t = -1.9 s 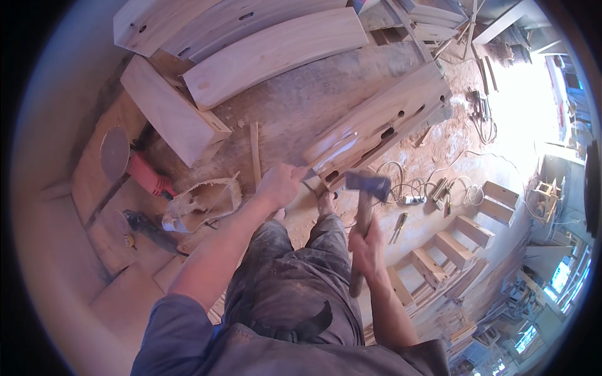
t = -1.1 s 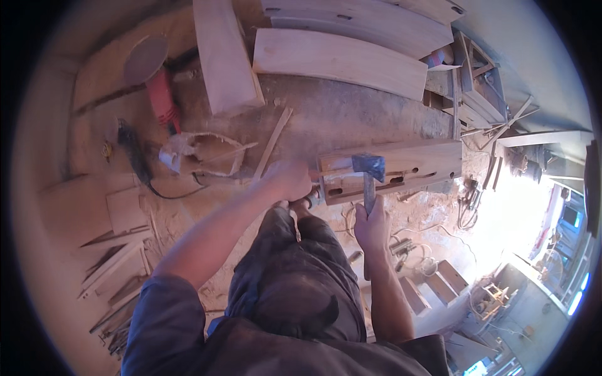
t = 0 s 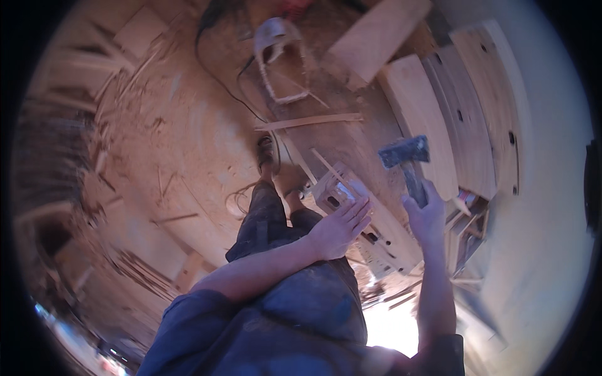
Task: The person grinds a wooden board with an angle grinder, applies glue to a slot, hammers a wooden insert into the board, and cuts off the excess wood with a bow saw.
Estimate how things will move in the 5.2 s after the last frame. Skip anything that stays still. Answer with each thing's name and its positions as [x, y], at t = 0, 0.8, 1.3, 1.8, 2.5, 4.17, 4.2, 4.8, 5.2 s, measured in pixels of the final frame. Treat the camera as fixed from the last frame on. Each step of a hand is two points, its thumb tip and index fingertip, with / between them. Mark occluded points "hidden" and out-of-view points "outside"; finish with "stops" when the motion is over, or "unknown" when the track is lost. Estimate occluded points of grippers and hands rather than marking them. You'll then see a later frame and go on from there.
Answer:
wooden board with slots and holes: [369, 221] [369, 221] [369, 221] [369, 221] [369, 221] [357, 221] [352, 223] [354, 229] [358, 249]
hatchet with wooden handle: [412, 175] [337, 121] [357, 127] [369, 227] [339, 223] [381, 170] stops
long thin wooden insert: [329, 167] [371, 162] [366, 168] [337, 182] [320, 176] hidden hidden [403, 304] [403, 304]
left hand: [356, 241]/[367, 215] [365, 232]/[377, 208] [361, 232]/[373, 212] [327, 173]/[325, 170] [325, 171]/[320, 171] [334, 213]/[340, 188] [326, 222]/[332, 196] [347, 246]/[352, 262] [355, 255]/[362, 273]
right hand: [405, 196]/[414, 180] [337, 125]/[312, 110] [376, 142]/[352, 116] [353, 238]/[370, 229] [325, 239]/[335, 240] [321, 230]/[317, 220] [315, 225]/[311, 214] [306, 278]/[308, 263] [324, 299]/[326, 286]

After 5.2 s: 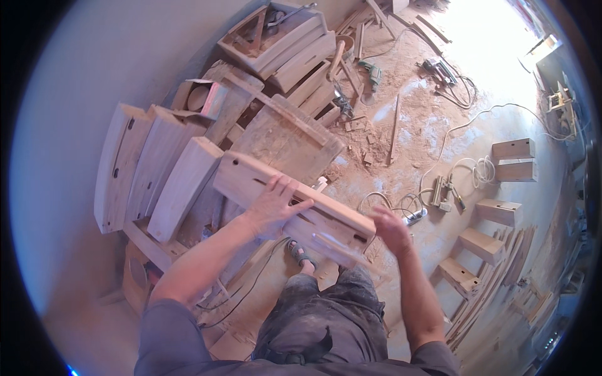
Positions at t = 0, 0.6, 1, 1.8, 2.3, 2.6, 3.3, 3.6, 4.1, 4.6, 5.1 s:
wooden board with slots and holes: [293, 207] [290, 159] [289, 162] [301, 165] [302, 165] [297, 167] [290, 168] stops
wooden bow saw: [339, 64] [339, 64] [339, 64] [342, 64] [348, 64] [382, 88] [407, 57] [391, 73] [375, 66] [365, 68] [362, 70]
left hand: [289, 218]/[311, 199] [300, 182]/[284, 143] [308, 148]/[285, 128] [292, 150]/[280, 144] [292, 152]/[279, 143] [293, 153]/[282, 144] [293, 137]/[283, 131] [294, 138]/[283, 131] [293, 138]/[283, 132] [296, 141]/[284, 136] [294, 142]/[284, 136]
right hand: [384, 216]/[374, 208] [434, 242]/[432, 239] [436, 176]/[431, 173] [325, 82]/[328, 84] [333, 73]/[337, 75] [394, 100]/[400, 102] [450, 155]/[454, 167] [431, 167]/[437, 172] [407, 138]/[416, 145] [390, 130]/[401, 138] [389, 140]/[401, 142]

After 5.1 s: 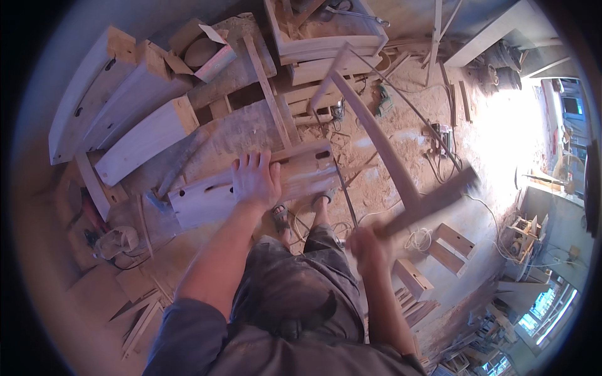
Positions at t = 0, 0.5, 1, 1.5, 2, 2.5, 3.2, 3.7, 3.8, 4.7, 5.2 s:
wooden board with slots and holes: [256, 184] [261, 182] [265, 179] [272, 176] [275, 178] [281, 174] [314, 148] [306, 157] [299, 156] [312, 144] [295, 152]
wooden bow saw: [384, 146] [386, 156] [372, 169] [361, 184] [358, 189] [363, 169] [350, 94] [342, 104] stops
short wooden stick: hidden hidden hidden hidden hidden hidden hidden [355, 136] [355, 136] [357, 143] [360, 172]
left hand: [275, 166]/[268, 154] [277, 167]/[269, 152] [271, 168]/[263, 151] [268, 169]/[262, 153] [267, 166]/[260, 153] [267, 166]/[260, 152] [265, 179]/[253, 163] [254, 195]/[241, 176] [252, 192]/[238, 173] [266, 184]/[253, 167] [264, 181]/[258, 165]
right hand: [358, 229]/[366, 239] [363, 238]/[364, 248] [351, 256]/[355, 264] [351, 274]/[357, 287] [354, 278]/[355, 289] [354, 221]/[355, 227] [320, 97]/[328, 102] [343, 146]/[341, 144] [351, 150]/[347, 146] [355, 151]/[354, 152] [361, 186]/[358, 182]

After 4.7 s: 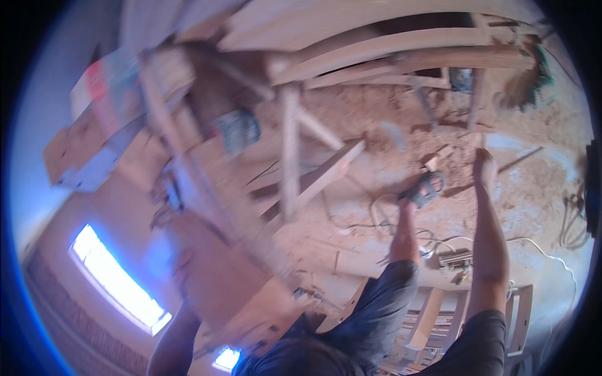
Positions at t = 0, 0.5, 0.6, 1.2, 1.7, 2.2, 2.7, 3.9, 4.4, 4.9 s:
wooden board with slots and holes: [230, 282] [180, 305] [177, 299] [182, 270] [177, 267] [178, 271] [213, 259] [211, 241] [217, 236] [217, 236]
hatchet with wooden handle: [173, 191] [173, 191] [173, 191] [173, 191] [191, 184] [162, 276] [315, 335] [255, 359] outside [247, 301]
short wooden stick: [483, 141] [420, 262] [383, 290] [223, 276] [173, 262] [149, 262] hidden hidden hidden hidden
left hand: [197, 285]/[184, 263] [205, 272]/[198, 252] [207, 271]/[196, 253] [197, 266]/[194, 264] [190, 257]/[190, 256] [170, 246]/[165, 243] [187, 231]/[187, 226] [178, 219]/[178, 215] [180, 215]/[181, 211] [178, 215]/[178, 206]
right hand: [478, 150]/[477, 147] [422, 266]/[424, 256] [391, 286]/[395, 277] [182, 279]/[187, 270] [193, 174]/[194, 161] [197, 303]/[206, 303] [309, 344]/[321, 349] [262, 319]/[273, 311] [266, 352]/[284, 359] [257, 320]/[267, 317]

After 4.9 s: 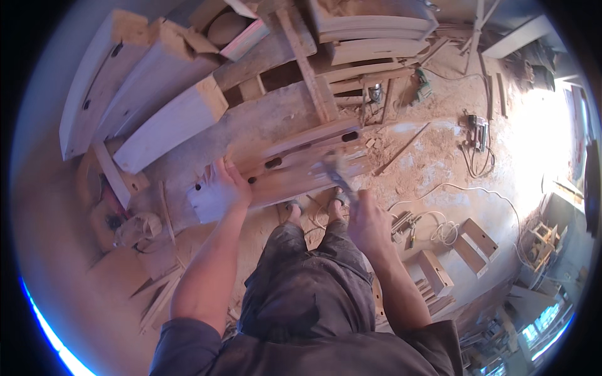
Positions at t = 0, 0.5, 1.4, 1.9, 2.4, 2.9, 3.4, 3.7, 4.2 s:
hatchet with wooden handle: [343, 183] [336, 184] [312, 228] [330, 231] [347, 232] [348, 234] [335, 236] [329, 234] [324, 238]
short wooden stick: hidden hidden hidden hidden hidden hidden [246, 188] [229, 197] [247, 175]
left hand: [231, 160]/[228, 155] [229, 162]/[227, 158] [236, 162]/[232, 158] [274, 190]/[269, 183] [277, 182]/[282, 166] [232, 195]/[232, 190] [243, 201]/[241, 196] [232, 207]/[228, 204] [247, 173]/[248, 168]
right hand: [351, 207]/[359, 194] [346, 211]/[352, 200] [307, 250]/[320, 242] [318, 253]/[328, 250] [333, 254]/[340, 253] [336, 254]/[342, 250] [324, 257]/[331, 252] [321, 253]/[325, 248] [316, 258]/[323, 253]

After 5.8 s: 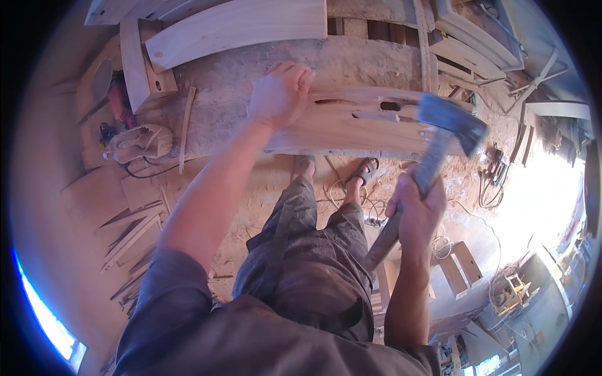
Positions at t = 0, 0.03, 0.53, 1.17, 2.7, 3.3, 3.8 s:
wooden board with slots and holes: [356, 122] [356, 123] [363, 121] [364, 124] [368, 126] [361, 128] [361, 129]
hatchet with wooden handle: [435, 155] [446, 160] [421, 149] [423, 154] [486, 210] [405, 160] [392, 154]
left hand: [310, 74]/[308, 69] [313, 74]/[310, 70] [316, 74]/[309, 79] [313, 75]/[306, 82] [318, 74]/[312, 80] [313, 79]/[307, 84] [311, 75]/[304, 80]
right hand: [403, 174]/[406, 174] [408, 174]/[411, 173] [394, 171]/[396, 173] [395, 172]/[398, 174] [452, 193]/[449, 198] [382, 186]/[387, 187] [375, 183]/[382, 184]

